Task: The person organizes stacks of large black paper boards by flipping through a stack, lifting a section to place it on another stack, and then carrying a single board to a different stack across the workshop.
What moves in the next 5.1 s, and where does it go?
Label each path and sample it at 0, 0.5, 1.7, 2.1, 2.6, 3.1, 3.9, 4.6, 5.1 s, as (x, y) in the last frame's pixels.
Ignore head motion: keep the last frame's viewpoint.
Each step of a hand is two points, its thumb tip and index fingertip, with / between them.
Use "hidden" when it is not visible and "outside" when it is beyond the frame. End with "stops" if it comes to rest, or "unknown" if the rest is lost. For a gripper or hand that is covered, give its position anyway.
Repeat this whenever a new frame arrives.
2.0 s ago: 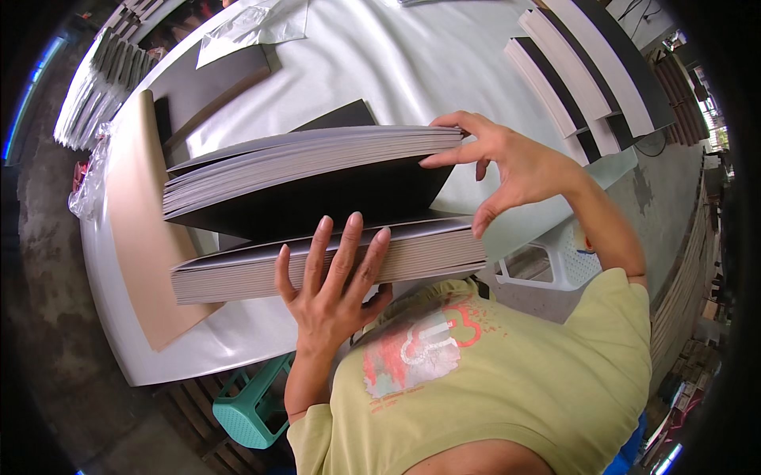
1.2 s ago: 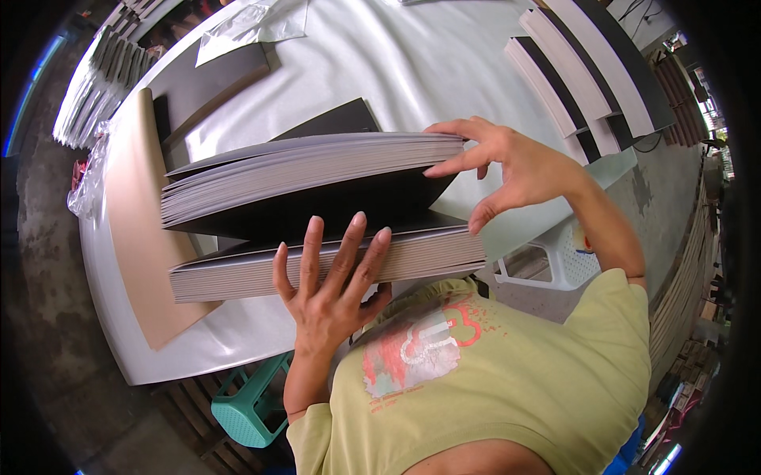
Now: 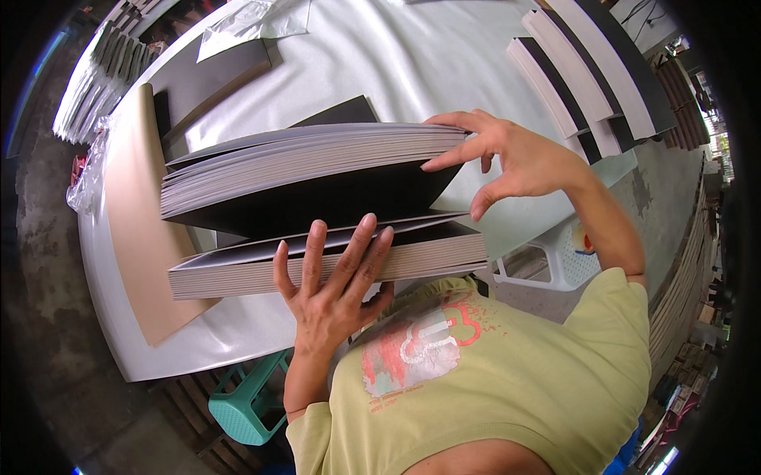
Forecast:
left hand: (381, 278)/(386, 234) (385, 282)/(394, 240) (385, 294)/(401, 249) (387, 280)/(396, 245) (386, 280)/(396, 246) (378, 280)/(392, 246) (375, 281)/(394, 247) stops
right hand: (474, 216)/(434, 169) (477, 237)/(434, 175) (478, 229)/(435, 165) (471, 191)/(445, 172) (475, 222)/(439, 171) (464, 231)/(436, 175) (467, 221)/(438, 179) (476, 208)/(445, 191) (482, 239)/(445, 191)

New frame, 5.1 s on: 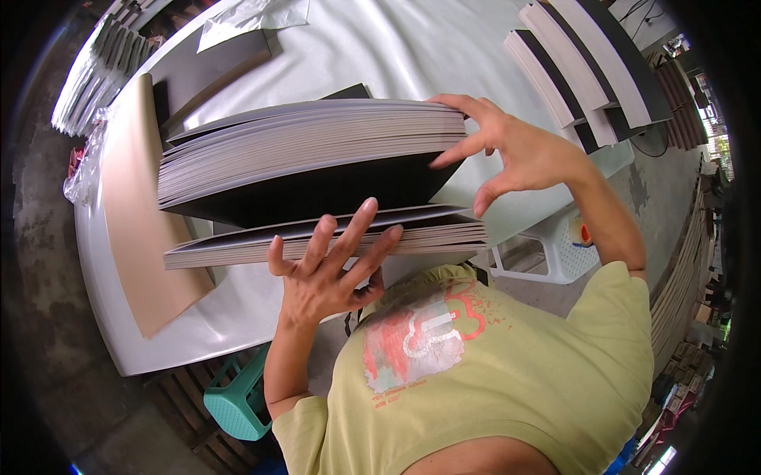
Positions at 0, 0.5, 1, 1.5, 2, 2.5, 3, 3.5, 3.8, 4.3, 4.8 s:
thick stack of black paper boards: (313, 157) (313, 162) (315, 162) (314, 158) (312, 156) (314, 166) (318, 174) (318, 178) stops
right hand: (480, 215)/(443, 168) (479, 220)/(437, 172) (474, 199)/(445, 170) (483, 224)/(439, 167) (481, 215)/(440, 165) (480, 228)/(443, 181) (484, 232)/(448, 194) (482, 209)/(448, 194) (490, 248)/(450, 203) (491, 207)/(455, 207) (488, 251)/(454, 203)

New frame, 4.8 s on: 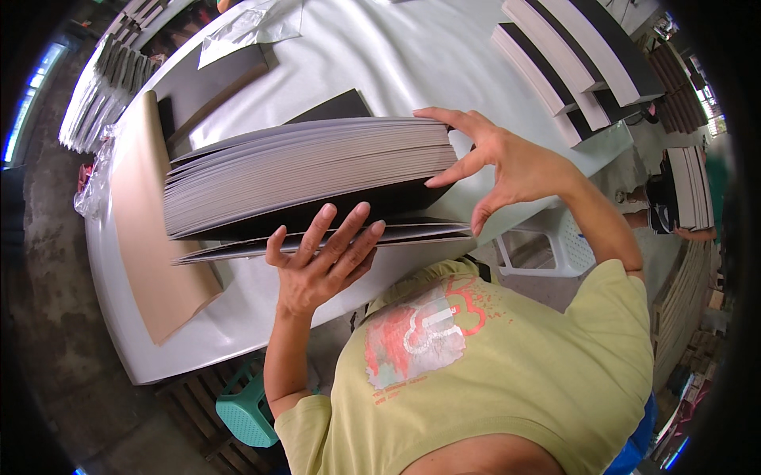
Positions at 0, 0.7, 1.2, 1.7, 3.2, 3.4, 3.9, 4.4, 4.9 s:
thick stack of black paper boards: (313, 178) (308, 169) (465, 162) (472, 176) (508, 142) (556, 104) (630, 11) (593, 23) (595, 12)
thin bunch of black paper boards: (327, 242) (306, 240) (282, 205) (298, 195) stops
left hand: (370, 246)/(376, 223) (346, 252)/(320, 228) (295, 167)/(274, 159) (355, 164)/(346, 139) (424, 138)/(417, 117) (446, 115)/(430, 96) outside (570, 0)/(558, 15) (493, 111)/(480, 116)
right hand: (477, 234)/(438, 189) (399, 190)/(426, 132) (551, 223)/(573, 190) (556, 233)/(573, 199) (556, 211)/(574, 193) (619, 179)/(632, 168) unknown

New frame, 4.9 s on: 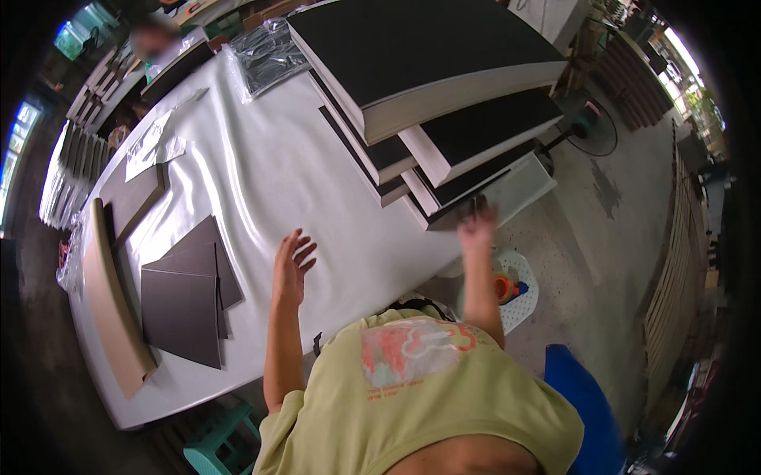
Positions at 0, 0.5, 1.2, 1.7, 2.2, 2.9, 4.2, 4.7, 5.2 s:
left hand: (292, 233)/(300, 229) (289, 319)/(285, 309) (299, 347)/(296, 345) (296, 351)/(291, 349) (445, 356)/(446, 347) (585, 344)/(590, 334) (626, 216)/(620, 213) (661, 185)/(660, 182) (650, 166)/(646, 165)
right hand: (500, 204)/(488, 195) (495, 158)/(512, 145) (363, 158)/(369, 134) (353, 264)/(350, 248) (502, 395)/(509, 387) (565, 389)/(567, 385) (651, 271)/(648, 273) (664, 230)/(662, 232) (671, 187)/(670, 187)

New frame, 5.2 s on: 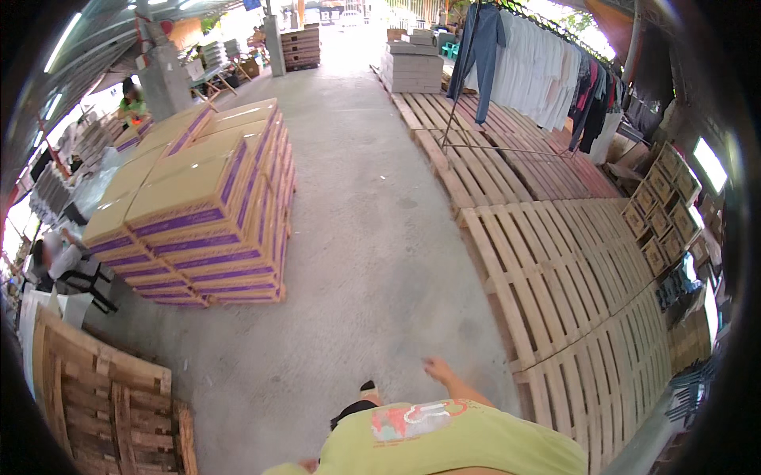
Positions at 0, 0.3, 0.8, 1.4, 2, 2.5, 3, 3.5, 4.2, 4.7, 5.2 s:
left hand: (327, 444)/(321, 448) (357, 248)/(354, 248) (410, 149)/(420, 154) (395, 88)/(401, 92) (344, 87)/(345, 89) (359, 56)/(361, 58) (352, 60)/(353, 62) (372, 53)/(373, 57) (377, 52)/(379, 56) stops
right hand: (423, 367)/(422, 361) (507, 352)/(503, 354) (367, 92)/(360, 93) (370, 74)/(367, 75) (369, 68)/(367, 68) (388, 64)/(386, 64) (397, 53)/(394, 54) (408, 54)/(407, 57) stops

